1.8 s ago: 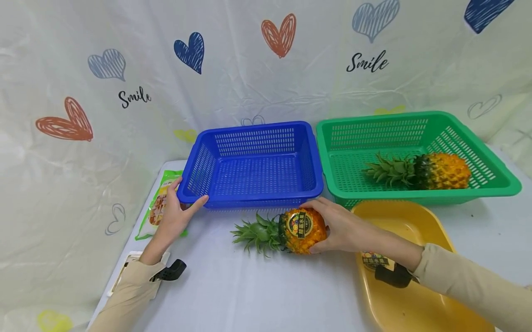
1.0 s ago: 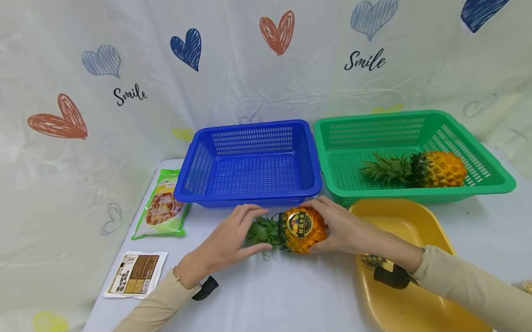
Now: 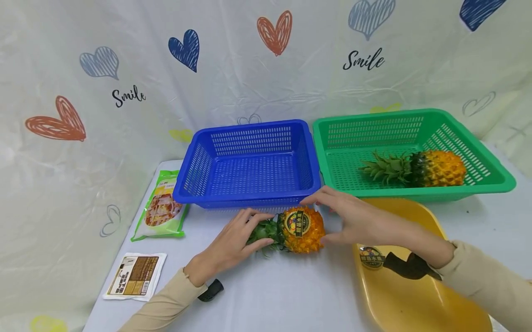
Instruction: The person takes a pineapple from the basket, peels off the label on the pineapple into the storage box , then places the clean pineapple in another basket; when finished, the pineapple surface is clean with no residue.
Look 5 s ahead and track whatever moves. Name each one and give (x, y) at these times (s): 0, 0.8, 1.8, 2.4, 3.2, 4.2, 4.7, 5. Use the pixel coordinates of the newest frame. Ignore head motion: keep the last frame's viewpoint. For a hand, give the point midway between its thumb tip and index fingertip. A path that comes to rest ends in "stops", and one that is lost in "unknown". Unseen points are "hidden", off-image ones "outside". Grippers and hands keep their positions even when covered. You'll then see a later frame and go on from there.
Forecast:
round black and gold label: (297, 222) (297, 222) (298, 224) (363, 237) (399, 244) stops
right hand: (316, 224) (299, 226) (302, 236) (370, 239) (398, 243) (403, 239) (402, 241) (403, 233)

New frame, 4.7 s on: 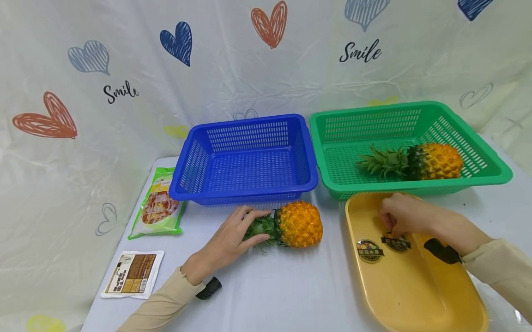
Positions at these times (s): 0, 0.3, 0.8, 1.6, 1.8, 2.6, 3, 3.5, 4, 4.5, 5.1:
small pineapple with green crown: (286, 226) (286, 226) (286, 227) (286, 229) (287, 230) (287, 233) (286, 233) (286, 234) (286, 234) (294, 233) (368, 192)
left hand: (276, 226) (276, 226) (276, 227) (277, 229) (276, 231) (277, 233) (278, 234) (276, 233) (277, 233) (263, 222) (296, 223)
right hand: (399, 234) (400, 227) (374, 235) (305, 227) (301, 228) (301, 235) (301, 237) (298, 235) (302, 235) (314, 235) (393, 194)

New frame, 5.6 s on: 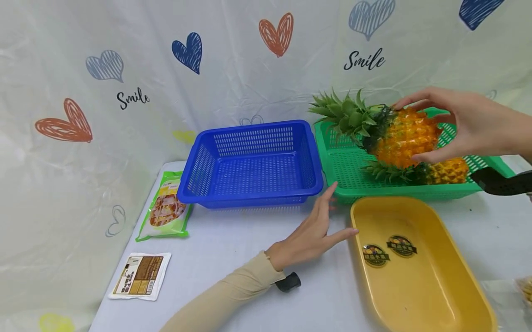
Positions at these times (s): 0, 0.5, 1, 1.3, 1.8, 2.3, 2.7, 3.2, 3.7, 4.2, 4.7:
small pineapple with green crown: (387, 132) (377, 125) (368, 132) (379, 124) (377, 132) (375, 129) (375, 133) (375, 140) stops
left hand: (353, 204) (352, 177) stops
right hand: (414, 135) (396, 127) (386, 133) (399, 127) (396, 134) (398, 129) (396, 132) (394, 141) stops

